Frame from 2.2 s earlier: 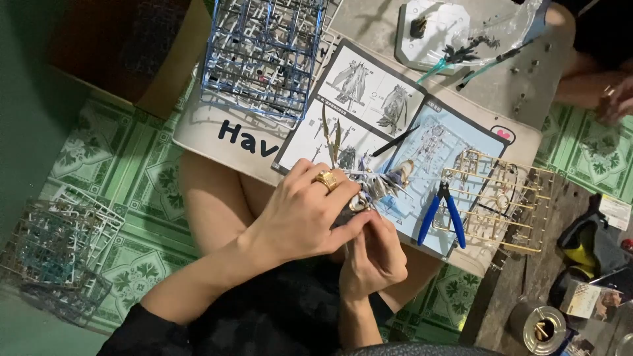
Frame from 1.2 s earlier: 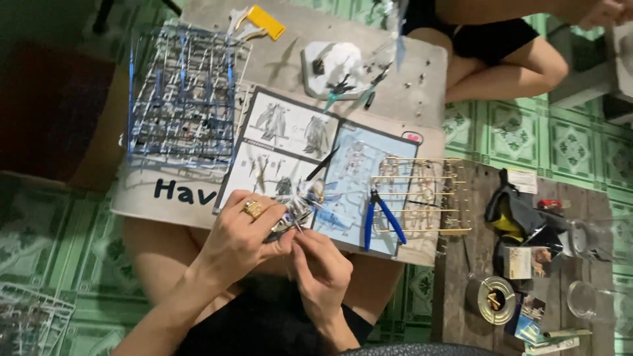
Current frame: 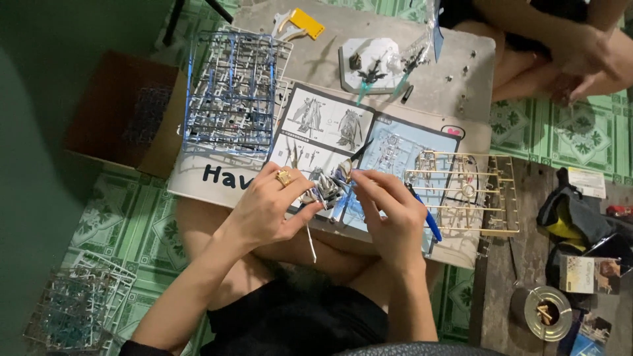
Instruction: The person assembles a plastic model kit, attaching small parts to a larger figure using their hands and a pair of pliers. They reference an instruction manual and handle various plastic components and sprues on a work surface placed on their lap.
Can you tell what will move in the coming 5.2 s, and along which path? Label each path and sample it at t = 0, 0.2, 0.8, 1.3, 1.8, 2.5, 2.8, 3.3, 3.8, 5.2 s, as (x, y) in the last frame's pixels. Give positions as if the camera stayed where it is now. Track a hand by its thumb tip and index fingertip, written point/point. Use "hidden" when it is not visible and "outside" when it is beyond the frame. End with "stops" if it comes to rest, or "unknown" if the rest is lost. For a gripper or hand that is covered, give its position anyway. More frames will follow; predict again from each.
white, blue and gold robot model figure: (329, 186) (328, 186) (329, 189) (330, 191) (331, 189) (311, 175) (310, 173) (321, 184) (321, 185) (317, 174)
left hand: (322, 206)/(313, 193) (321, 205)/(312, 191) (316, 201)/(312, 187) (314, 202)/(312, 188) (314, 202)/(316, 187) (293, 177)/(295, 160) (284, 174)/(288, 161) (306, 191)/(311, 172) (301, 195)/(302, 181) (302, 180)/(300, 173)
right hand: (361, 182)/(351, 173) (354, 184)/(344, 172) (353, 196)/(340, 174) (347, 202)/(335, 182) (351, 201)/(336, 175) (355, 186)/(356, 158) (359, 178)/(352, 165) (352, 181)/(341, 169) (347, 185)/(333, 171) (335, 181)/(326, 162)

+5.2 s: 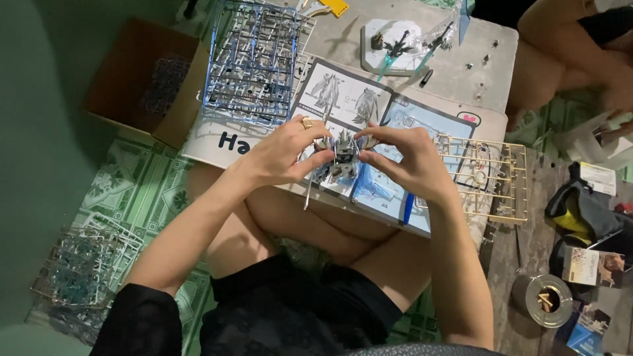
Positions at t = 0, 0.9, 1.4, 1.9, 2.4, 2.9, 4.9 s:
white, blue and gold robot model figure: (343, 151) (345, 149) (336, 163) stops
left hand: (331, 154)/(328, 148) (334, 157)/(328, 146) (318, 154)/(316, 136) (299, 158)/(304, 140) (240, 188)/(244, 178) (203, 209)/(208, 201) (228, 230)/(215, 204)
right hand: (364, 157)/(356, 138) (364, 157)/(357, 121) (406, 172)/(414, 151) (371, 154)/(383, 123) (340, 190)/(356, 134) (365, 197)/(369, 151) unknown

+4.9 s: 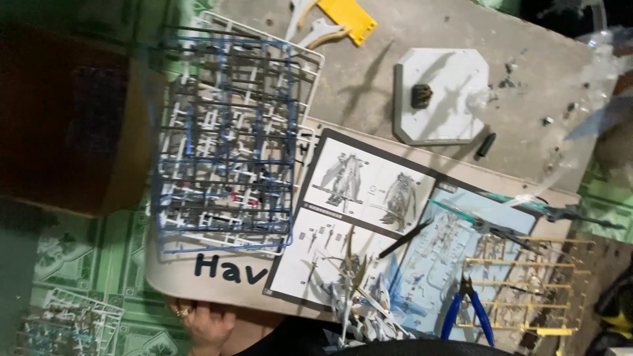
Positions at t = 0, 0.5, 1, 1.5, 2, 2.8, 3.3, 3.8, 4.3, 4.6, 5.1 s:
white, blue and gold robot model figure: (368, 316) (368, 316) (368, 316) (368, 316) (368, 316) (368, 316) (368, 316) (368, 316) (368, 316) (368, 316) (379, 281)
left hand: (231, 304)/(209, 279) (227, 296)/(208, 277) (219, 291)/(207, 274) (211, 293)/(201, 297) (203, 302)/(195, 288) (206, 298)/(194, 280) (217, 283)/(202, 279) (229, 279)/(212, 270) (234, 280)/(218, 270) (233, 269)/(217, 257) (229, 261)/(213, 249)

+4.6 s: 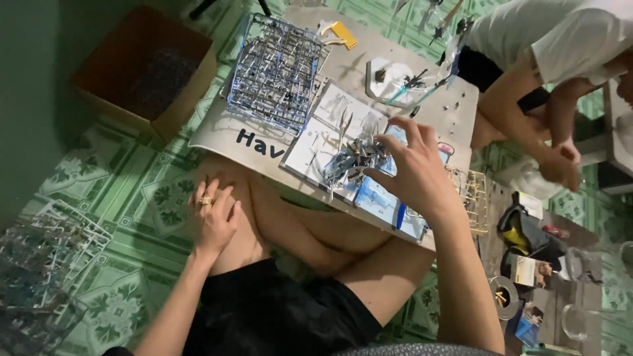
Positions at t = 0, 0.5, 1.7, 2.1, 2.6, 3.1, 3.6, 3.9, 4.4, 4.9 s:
white, blue and gold robot model figure: (361, 155) (362, 153) (371, 138) (389, 144) (401, 200) (391, 217) (397, 214) (404, 199) (382, 173) (390, 184)
left hand: (239, 202)/(231, 187) (237, 198)/(229, 183) (239, 205)/(232, 189) (242, 203)/(234, 189) (310, 229)/(322, 203) (350, 214)/(376, 232) (350, 220)/(365, 216) (344, 222)/(350, 217) (335, 211)/(350, 198) (351, 229)/(357, 205)
right hand: (369, 173)/(376, 140) (370, 158)/(377, 138) (385, 143)/(392, 123) (403, 154)/(407, 137) (421, 208)/(410, 179) (437, 243)/(412, 217) (446, 238)/(407, 207) (452, 208)/(449, 146) (437, 212)/(437, 196) (421, 208)/(429, 195)

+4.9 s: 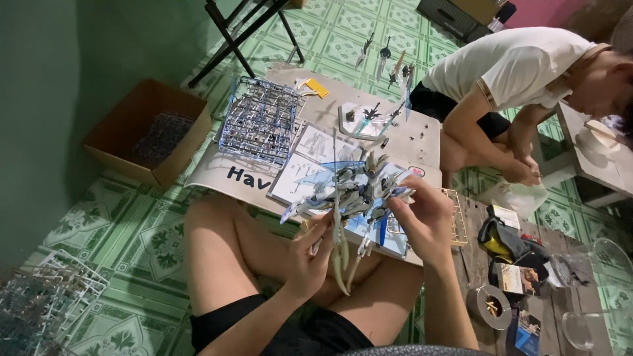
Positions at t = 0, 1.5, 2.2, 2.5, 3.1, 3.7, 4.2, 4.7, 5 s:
white, blue and gold robot model figure: (362, 190) (345, 174) (335, 162) (334, 161) (334, 159) (337, 166) stops
left hand: (333, 236)/(336, 212) (326, 215)/(329, 193) (317, 207)/(321, 194) (343, 231)/(347, 222) (285, 193)/(291, 197) (296, 193)/(298, 188) (307, 185)/(308, 178) (273, 234)/(279, 227) (268, 250)/(273, 237)
right hand: (389, 204)/(393, 192) (367, 175)/(364, 171) (353, 158)/(357, 144) (357, 155)/(355, 144) (352, 161)/(352, 156) (352, 166)/(350, 155) (376, 172)/(379, 147) (383, 209)/(379, 206) (385, 210)/(385, 205)

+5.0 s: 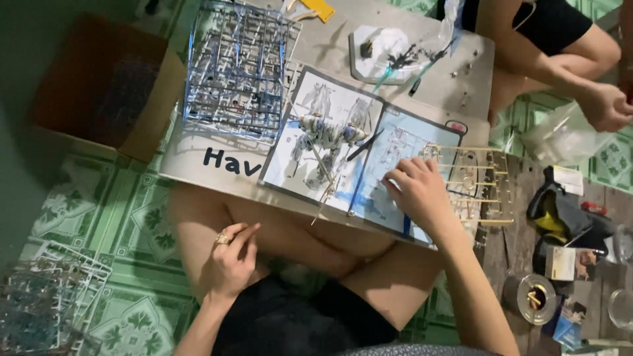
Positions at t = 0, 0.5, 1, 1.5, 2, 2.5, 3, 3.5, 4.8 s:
white, blue and gold robot model figure: (326, 136) (326, 136) (326, 136) (326, 136) (321, 139) (349, 129) (373, 166) (361, 189) (369, 191)
tiny purple plastic part: (384, 182) (346, 247) (319, 250) (316, 258) hidden hidden hidden hidden hidden
left hand: (253, 238)/(257, 224) (315, 267)/(317, 251) (313, 256)/(311, 249) (313, 263)/(310, 257) (257, 209)/(262, 198) (233, 197)/(239, 185) (198, 208)/(217, 212) (285, 198)/(309, 167) (332, 210)/(337, 202)
right hand: (389, 183)/(390, 178) (359, 245)/(354, 239) (335, 255)/(332, 249) (330, 270)/(325, 258) (325, 153)/(317, 103) (352, 140)/(352, 103) (391, 160)/(388, 152) (380, 192)/(386, 176) (388, 203)/(399, 194)

